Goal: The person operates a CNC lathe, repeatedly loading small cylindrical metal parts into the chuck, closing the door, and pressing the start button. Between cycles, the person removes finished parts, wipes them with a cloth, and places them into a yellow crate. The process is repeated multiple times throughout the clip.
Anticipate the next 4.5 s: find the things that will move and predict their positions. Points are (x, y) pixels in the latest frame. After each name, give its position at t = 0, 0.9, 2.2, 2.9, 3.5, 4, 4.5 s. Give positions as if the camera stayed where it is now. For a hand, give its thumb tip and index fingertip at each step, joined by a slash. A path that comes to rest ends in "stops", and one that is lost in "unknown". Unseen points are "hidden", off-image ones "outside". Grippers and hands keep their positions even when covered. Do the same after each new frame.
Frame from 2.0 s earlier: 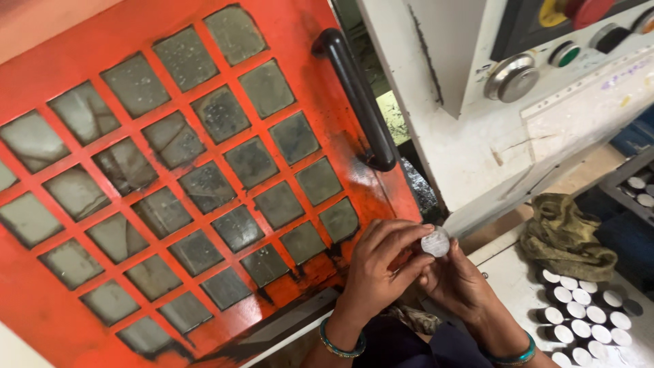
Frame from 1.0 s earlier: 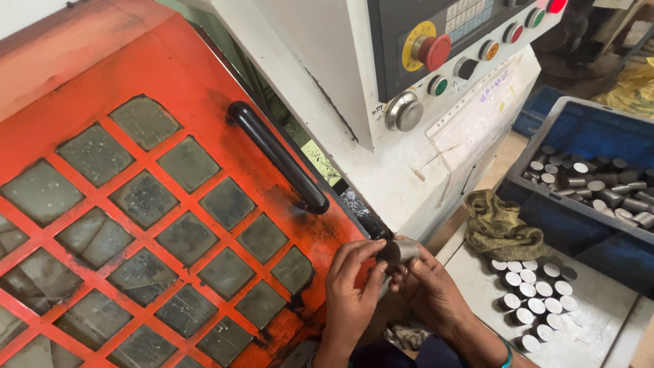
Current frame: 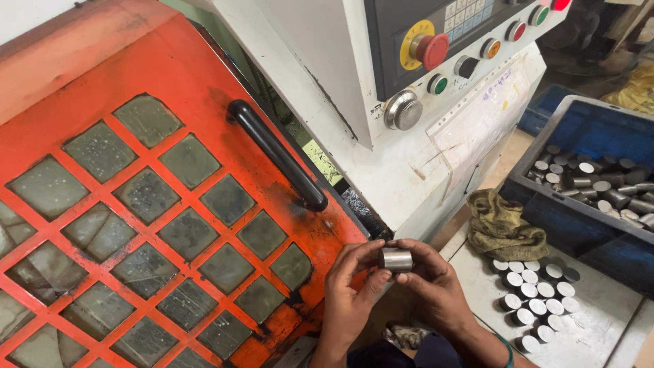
plain steel cylinder blank: (396, 260) (390, 256) (395, 254) (390, 254) (391, 255) (386, 253) (383, 254)
left hand: (391, 270)/(382, 241) (380, 276)/(380, 247) (384, 274)/(386, 248) (382, 273)/(379, 246) (382, 274)/(379, 248) (378, 273)/(375, 247) (374, 274)/(370, 249)
right hand: (401, 277)/(398, 244) (398, 271)/(393, 237) (405, 263)/(395, 239) (399, 269)/(395, 236) (399, 268)/(392, 237) (393, 267)/(386, 236) (391, 268)/(383, 236)

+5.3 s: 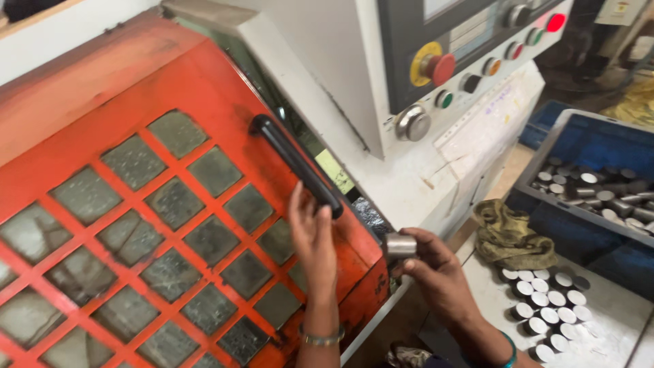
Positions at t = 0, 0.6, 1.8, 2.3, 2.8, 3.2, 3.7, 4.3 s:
orange sliding lathe door: (149, 292) (152, 292) (148, 286) outside outside outside outside outside
plain steel cylinder blank: (401, 244) (437, 243) (399, 230) (354, 247) (322, 285) (261, 352) (255, 251) (203, 222)
left hand: (324, 209)/(300, 186) (331, 188)/(325, 172) (330, 178)/(322, 164) (279, 225)/(273, 210) (179, 314)/(159, 300) (143, 345)/(119, 337) outside outside
right hand: (405, 262)/(401, 232) (458, 244)/(422, 228) (398, 247)/(412, 219) (356, 263)/(364, 240) (336, 286)/(320, 273) (276, 363)/(270, 334) (258, 259)/(263, 243) (196, 219)/(195, 209)

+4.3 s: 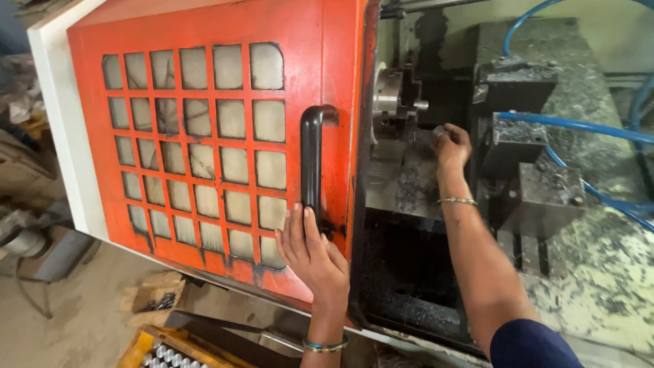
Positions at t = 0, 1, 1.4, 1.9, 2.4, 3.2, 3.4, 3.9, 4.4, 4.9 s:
plain steel cylinder blank: (440, 134) hidden hidden (421, 111) stops
machined steel cylindrical part: (421, 105) (417, 112) (437, 123) hidden hidden hidden hidden hidden hidden hidden
left hand: (323, 234)/(307, 209) (315, 259)/(301, 239) (311, 259)/(297, 239) (313, 259)/(300, 238) (314, 259)/(301, 238) (320, 257)/(307, 236) (324, 260)/(310, 240) (322, 265)/(308, 245) stops
right hand: (438, 127)/(446, 117) (423, 105)/(424, 117) (450, 116)/(441, 113) (425, 111)/(429, 111) (427, 111)/(426, 114) (425, 113)/(425, 113) (427, 108)/(429, 122) stops

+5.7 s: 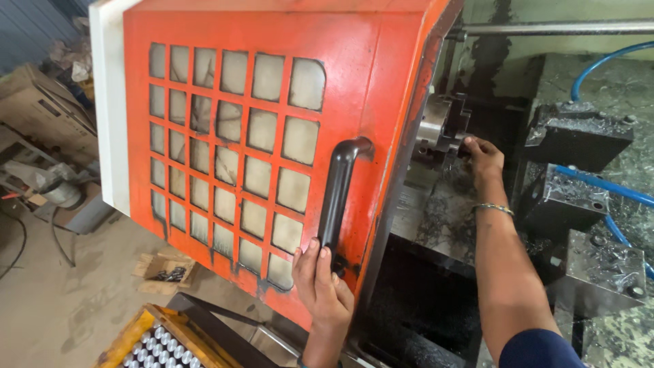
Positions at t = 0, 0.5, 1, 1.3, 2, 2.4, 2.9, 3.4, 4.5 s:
orange sliding lathe door: (213, 160) (213, 160) (220, 151) (247, 150) (222, 139) (218, 139) (230, 141) (269, 150) (256, 143)
machined steel cylindrical part: (464, 152) hidden hidden hidden (426, 327) (497, 316) (537, 359) outside outside
left hand: (333, 271)/(323, 248) (347, 244)/(333, 217) (333, 216)/(343, 198) (327, 209)/(340, 200) (340, 212)/(350, 196) (328, 207)/(336, 190) (336, 211)/(341, 193) (394, 234)/(390, 208) (390, 207)/(372, 191)
right hand: (463, 132)/(464, 132) (472, 139)/(495, 120) (367, 262)/(400, 216) (341, 278)/(350, 232) (426, 303)/(433, 275) (491, 326)/(501, 298) (544, 342)/(571, 305) outside outside/(601, 356)

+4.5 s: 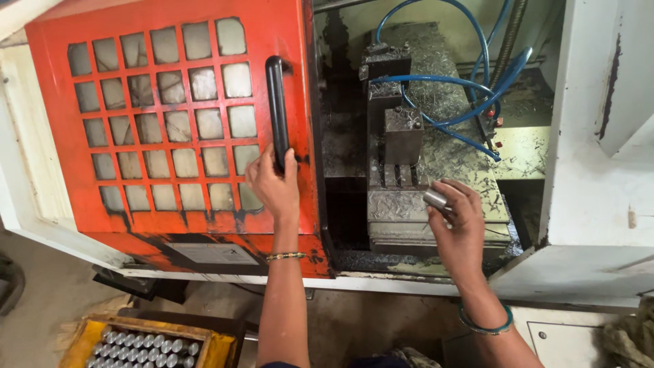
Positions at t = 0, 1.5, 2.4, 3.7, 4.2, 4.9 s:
orange sliding lathe door: (163, 128) (251, 123) (323, 117) (330, 131) stops
machined steel cylindrical part: (437, 200) (553, 210) hidden (504, 270) (416, 241) (255, 307)
left hand: (292, 150)/(276, 144) (389, 165)/(389, 147) (476, 200)/(456, 152) (507, 287)/(508, 252) (424, 258)/(406, 236) (250, 327)/(238, 315)
right hand: (429, 207)/(438, 184) (583, 216)/(563, 191) outside (519, 261)/(495, 245) (421, 252)/(416, 227) (264, 317)/(248, 298)

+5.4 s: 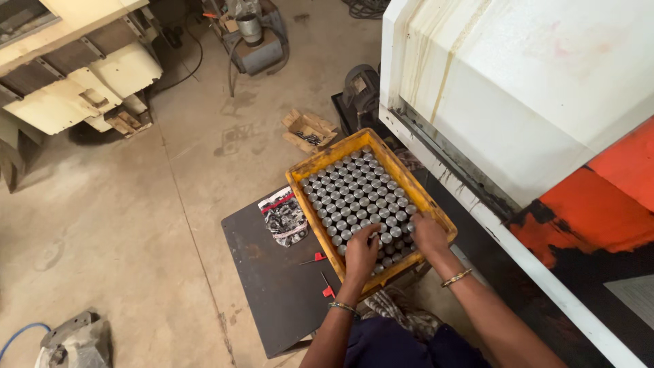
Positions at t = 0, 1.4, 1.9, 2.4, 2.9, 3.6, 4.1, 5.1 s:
left hand: (378, 237)/(379, 225) (393, 222)/(398, 212) (496, 253)/(489, 257) outside outside outside outside outside
right hand: (412, 231)/(411, 216) (411, 236)/(421, 220) (582, 295)/(607, 294) outside outside outside outside outside

